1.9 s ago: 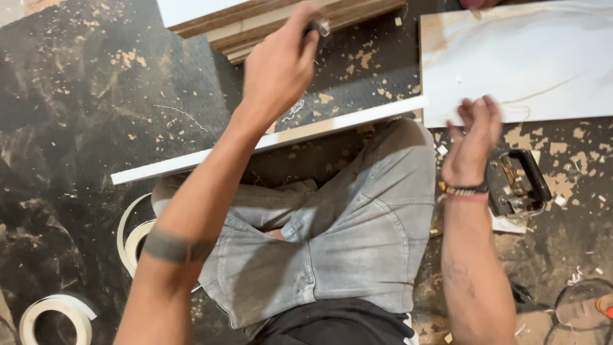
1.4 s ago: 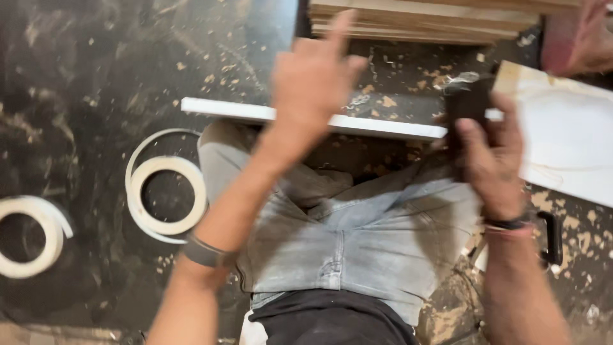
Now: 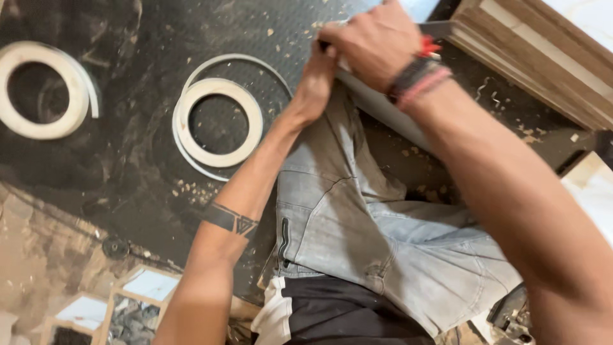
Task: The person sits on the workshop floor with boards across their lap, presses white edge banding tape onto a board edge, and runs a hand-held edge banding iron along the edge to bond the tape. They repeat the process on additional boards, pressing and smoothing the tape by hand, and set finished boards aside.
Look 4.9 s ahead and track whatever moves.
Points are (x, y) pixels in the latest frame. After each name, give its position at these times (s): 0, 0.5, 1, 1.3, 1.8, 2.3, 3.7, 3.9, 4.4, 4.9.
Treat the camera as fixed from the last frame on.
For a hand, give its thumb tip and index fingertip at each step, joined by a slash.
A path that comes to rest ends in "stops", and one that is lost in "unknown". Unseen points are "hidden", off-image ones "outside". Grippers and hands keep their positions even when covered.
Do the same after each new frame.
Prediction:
white marble-pattern board: (397, 115) (473, 156) (440, 148) (464, 159) (595, 259) outside outside stops
white marble-pattern board: (579, 24) (579, 24) (579, 24) (579, 24) (579, 24) (579, 24) (579, 24) outside outside (435, 129)
dark slotted trimming blade: (429, 31) (458, 244) (434, 301) stops
left hand: (331, 44)/(331, 16) (351, 71)/(353, 45) (312, 73)/(308, 54) (333, 78)/(331, 60) (486, 213)/(501, 219) (514, 264)/(535, 273) (363, 197)/(368, 190) (373, 188)/(377, 180) (379, 191)/(382, 184) (298, 95)/(299, 90)
right hand: (341, 43)/(331, 33) (458, 241)/(455, 231) (488, 187)/(504, 162) (516, 199)/(519, 187) (566, 289)/(604, 303) (540, 268)/(540, 259) (581, 59)/outside outside (560, 173)/(573, 143) (501, 157)/(505, 149)

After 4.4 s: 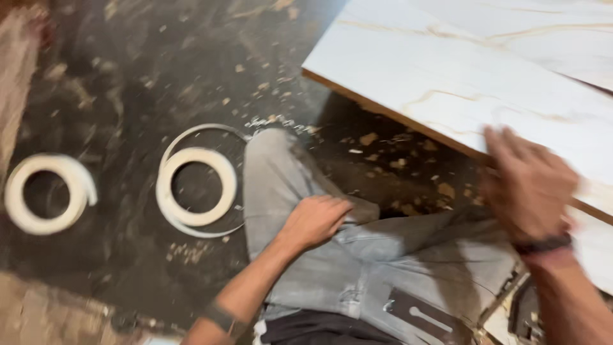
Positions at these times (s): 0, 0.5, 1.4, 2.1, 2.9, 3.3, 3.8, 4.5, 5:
white marble-pattern board: (469, 91) (365, 148) (403, 163) (411, 167) (406, 170) (440, 179) (436, 179) (411, 169) (395, 162)
black-handled iron: (522, 311) (522, 311) (522, 311) (522, 311) (522, 311) (522, 311) (541, 314) outside (612, 228)
loose white edge banding strip: (187, 132) (188, 129) (343, 143) (361, 137) (347, 145) (365, 154) (366, 154) (362, 150) (347, 146)
left hand: (343, 217)/(345, 210) (245, 150)/(247, 145) (267, 196)/(285, 184) (308, 130)/(309, 112) (455, 191)/(468, 169) (512, 206)/(524, 199) (505, 201)/(515, 196) (505, 199)/(517, 191) (508, 198)/(515, 190)
right hand: (493, 165)/(491, 136) (443, 161)/(445, 153) (430, 178)/(438, 149) (515, 194)/(515, 176) (519, 206)/(516, 182) (598, 254)/outside (562, 299)/(563, 305) outside outside

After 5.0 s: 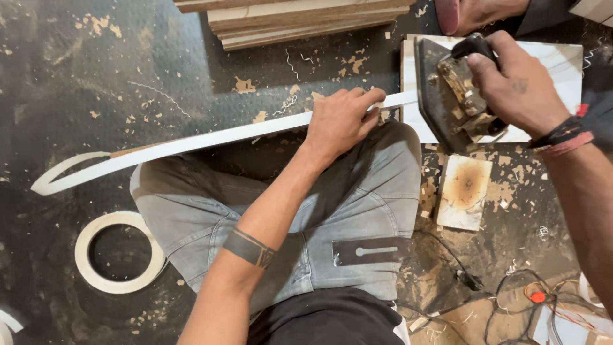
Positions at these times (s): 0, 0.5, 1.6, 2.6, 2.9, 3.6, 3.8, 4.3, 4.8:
white marble-pattern board: (268, 130) (267, 125) (278, 121) (306, 105) (264, 132) (247, 138) (247, 138) (247, 138) (202, 128)
black-handled iron: (458, 93) (444, 84) (356, 92) (222, 113) (169, 121) (125, 130) (125, 128) (107, 133) (194, 123)
loose white edge banding strip: (225, 136) (216, 131) (174, 135) (99, 153) (32, 153) (34, 192) (25, 191) (28, 187) (42, 183)
left hand: (377, 110)/(378, 100) (363, 106)/(360, 96) (266, 120)/(253, 113) (197, 128)/(184, 117) (139, 130)/(126, 120) (127, 125)/(131, 130) (116, 122)/(118, 128) (95, 170)/(82, 155) (140, 138)/(130, 118)
right hand: (472, 58)/(479, 53) (461, 46)/(472, 36) (361, 61)/(370, 51) (221, 65)/(240, 52) (158, 66)/(176, 50) (108, 67)/(126, 51) (108, 64)/(131, 52) (99, 75)/(118, 65) (210, 72)/(224, 57)

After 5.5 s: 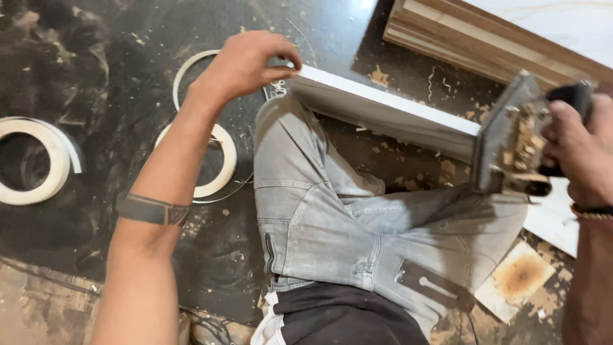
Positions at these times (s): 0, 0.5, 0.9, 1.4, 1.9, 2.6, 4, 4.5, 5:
white marble-pattern board: (441, 127) (455, 130) (441, 132) (436, 134) (436, 135) (419, 136) hidden (413, 134) (421, 127)
black-handled iron: (522, 136) (363, 101) (534, 144) (585, 246) (522, 286) stops
left hand: (299, 71)/(300, 59) (291, 78)/(293, 62) (284, 81)/(287, 64) (292, 88)/(297, 65) (481, 161)/(494, 139) (481, 161)/(481, 141) (423, 105)/(411, 71) (462, 112)/(449, 88) (378, 67)/(365, 47)
right hand: (556, 107)/(561, 112) (352, 45)/(374, 35) (539, 111)/(550, 107) (594, 230)/(585, 232) (561, 232)/(586, 217) (604, 169)/(590, 165) unknown

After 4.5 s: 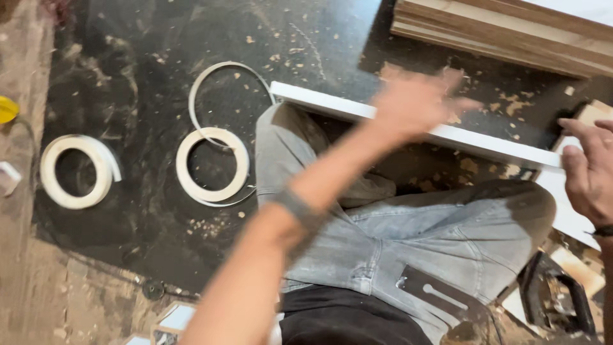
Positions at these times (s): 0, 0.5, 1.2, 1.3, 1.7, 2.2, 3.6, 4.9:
white marble-pattern board: (421, 132) (425, 126) (449, 141) (449, 140) (448, 142) (439, 141) (430, 140) (438, 144)
dark slotted trimming blade: (441, 295) (441, 295) (441, 295) (441, 295) (441, 295) (441, 295) (441, 295) (433, 221)
left hand: (467, 109)/(456, 82) (368, 69)/(356, 49) (335, 67)/(335, 55) (336, 69)/(334, 60) (337, 65)/(331, 63) (338, 68)/(330, 69) (373, 141)/(383, 129) (430, 226)/(454, 217)
right hand: (572, 147)/(567, 131) (561, 136)/(553, 129) outside/(598, 114) outside/(603, 108) outside outside outside outside/(600, 167)

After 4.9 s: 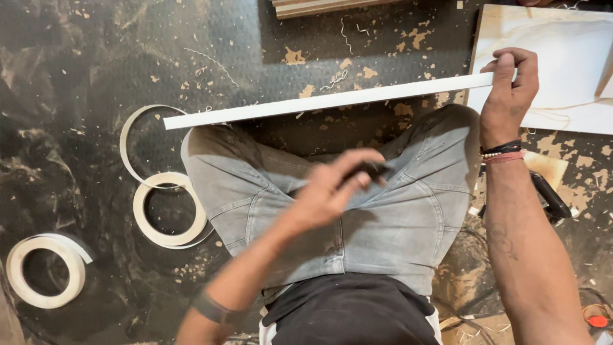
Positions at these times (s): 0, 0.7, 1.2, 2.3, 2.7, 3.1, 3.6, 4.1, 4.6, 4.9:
white marble-pattern board: (335, 101) (347, 97) (365, 89) (355, 100) (330, 99) (332, 101) (318, 110) (304, 110) (299, 116) (297, 118)
dark slotted trimming blade: (364, 172) (246, 57) (304, 23) (342, 36) (396, 39) (458, 42) (462, 81) (396, 78) (263, 66) (247, 92)
left hand: (364, 179)/(380, 161) (321, 91)/(325, 87) (375, 68)/(375, 70) (425, 35)/(439, 26) (328, 92)/(333, 80) (207, 103)/(179, 80) (203, 129)/(184, 117) (209, 127)/(186, 116) (217, 137)/(171, 103) (213, 129)/(179, 103)
right hand: (508, 57)/(498, 60) (523, 58)/(499, 58) (523, 43)/(502, 43) (517, 65)/(500, 58) (439, 104)/(445, 62) (469, 60)/(456, 47) (403, 114)/(384, 99) (335, 113)/(325, 100) (223, 117)/(224, 112) (223, 123)/(225, 112)

